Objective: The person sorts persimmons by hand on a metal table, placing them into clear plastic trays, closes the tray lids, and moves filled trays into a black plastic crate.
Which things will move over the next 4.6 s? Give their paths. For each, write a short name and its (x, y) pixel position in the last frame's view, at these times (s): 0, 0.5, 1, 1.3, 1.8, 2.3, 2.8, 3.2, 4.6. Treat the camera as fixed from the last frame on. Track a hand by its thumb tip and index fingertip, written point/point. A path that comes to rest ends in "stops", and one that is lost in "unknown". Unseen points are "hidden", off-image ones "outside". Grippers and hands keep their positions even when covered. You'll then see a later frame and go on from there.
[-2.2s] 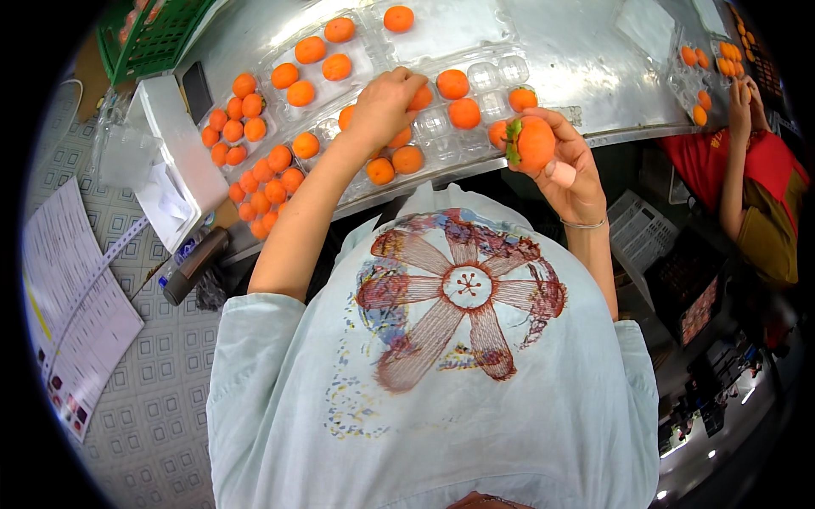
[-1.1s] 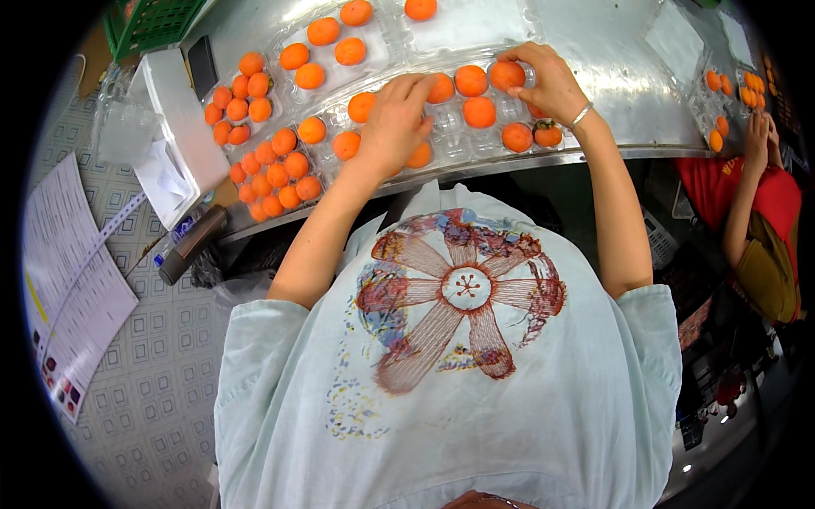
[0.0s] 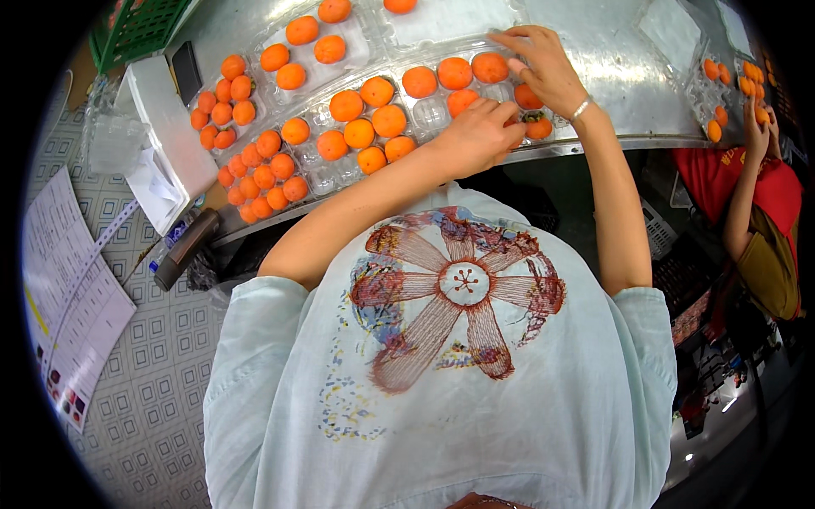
orange persimmon: (512, 131) (455, 119) (438, 152) (434, 160) (437, 172) (440, 192) (430, 204) (427, 173) (416, 174)
orange persimmon: (527, 95) (527, 95) (527, 95) (527, 95) (527, 95) (527, 95) (527, 95) (527, 95) (472, 152)
left hand: (508, 145)/(518, 132) (425, 93)/(471, 105) (405, 119)/(431, 112) (442, 185)/(429, 112) (438, 188)/(458, 130) (451, 197)/(474, 157) (404, 129)/(449, 113) (441, 161)/(461, 116) (472, 178)/(476, 116)
right hand: (513, 62)/(499, 42) (487, 161)/(495, 97) (446, 185)/(440, 105) (470, 183)/(431, 113) (455, 199)/(445, 118) (452, 218)/(454, 144) (436, 229)/(445, 154) (458, 193)/(466, 124) (523, 144)/(461, 122)

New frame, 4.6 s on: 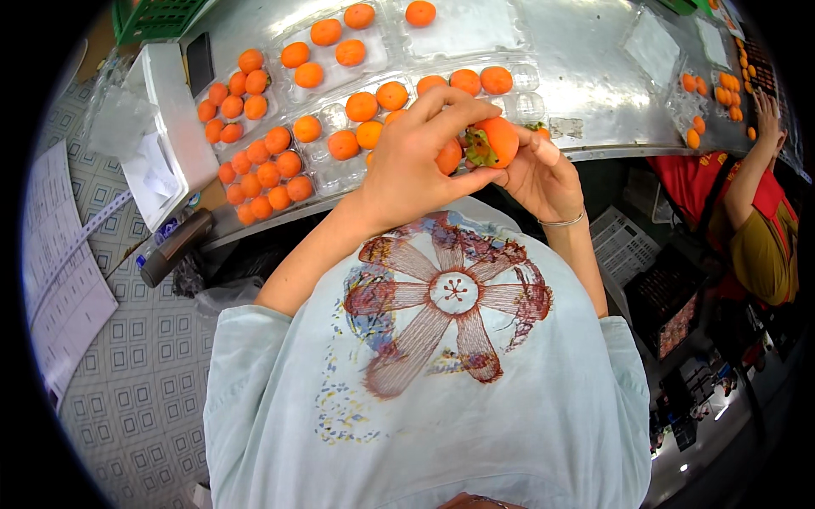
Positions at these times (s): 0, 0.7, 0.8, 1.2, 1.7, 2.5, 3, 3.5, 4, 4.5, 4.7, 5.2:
orange persimmon: (446, 155) (396, 152) (401, 151) (437, 145) (455, 134) (298, 221) (310, 213) (375, 170) (446, 161) (474, 158) (464, 167) (416, 167)
orange persimmon: (492, 143) (535, 106) (577, 87) (582, 93) (551, 110) (284, 104) (267, 105) stops
orange persimmon: (541, 132) (541, 132) (541, 132) (541, 132) hidden hidden hidden (542, 139) (544, 126) (530, 139) (521, 143) (537, 129)
left hand: (489, 169)/(498, 109) (441, 146)/(442, 106) (442, 151)/(444, 118) (477, 151)/(481, 104) (511, 139)/(507, 81) (306, 206)/(310, 188) (322, 209)/(321, 185) (395, 165)/(402, 147) (485, 175)/(484, 132) (521, 174)/(534, 108) (510, 172)/(527, 118) (481, 183)/(468, 95)
right hand: (535, 138)/(478, 120) (564, 98)/(515, 85) (597, 86)/(547, 70) (603, 89)/(549, 75) (581, 99)/(519, 82) (301, 108)/(290, 85) (314, 88)/(296, 63) (550, 152)/(542, 122) (553, 138)/(550, 111) (538, 169)/(532, 110) (529, 182)/(531, 112) (579, 135)/(520, 99)

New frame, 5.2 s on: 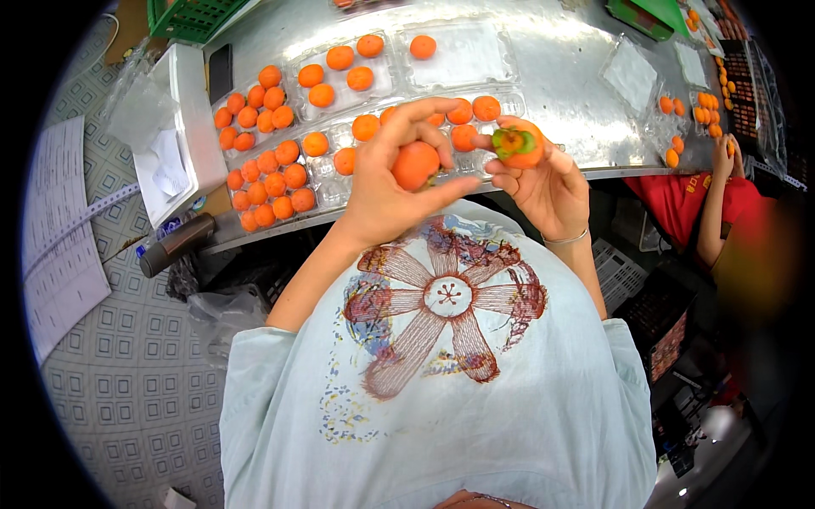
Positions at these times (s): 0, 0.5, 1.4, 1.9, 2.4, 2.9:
orange persimmon: (415, 165) (402, 170) (383, 172) (383, 176) (405, 165) (457, 137)
orange persimmon: (518, 144) (497, 160) (472, 196) (510, 150) (515, 106) hidden
left hand: (469, 182)/(460, 107) (445, 164)/(449, 143) (384, 130)/(407, 159) (392, 149)/(407, 161) (421, 182)/(415, 135) (463, 161)/(467, 94)
right hand: (552, 141)/(503, 115) (524, 164)/(483, 128) (481, 223)/(466, 165) (529, 159)/(504, 125) (520, 117)/(513, 95) (507, 119)/(492, 91)

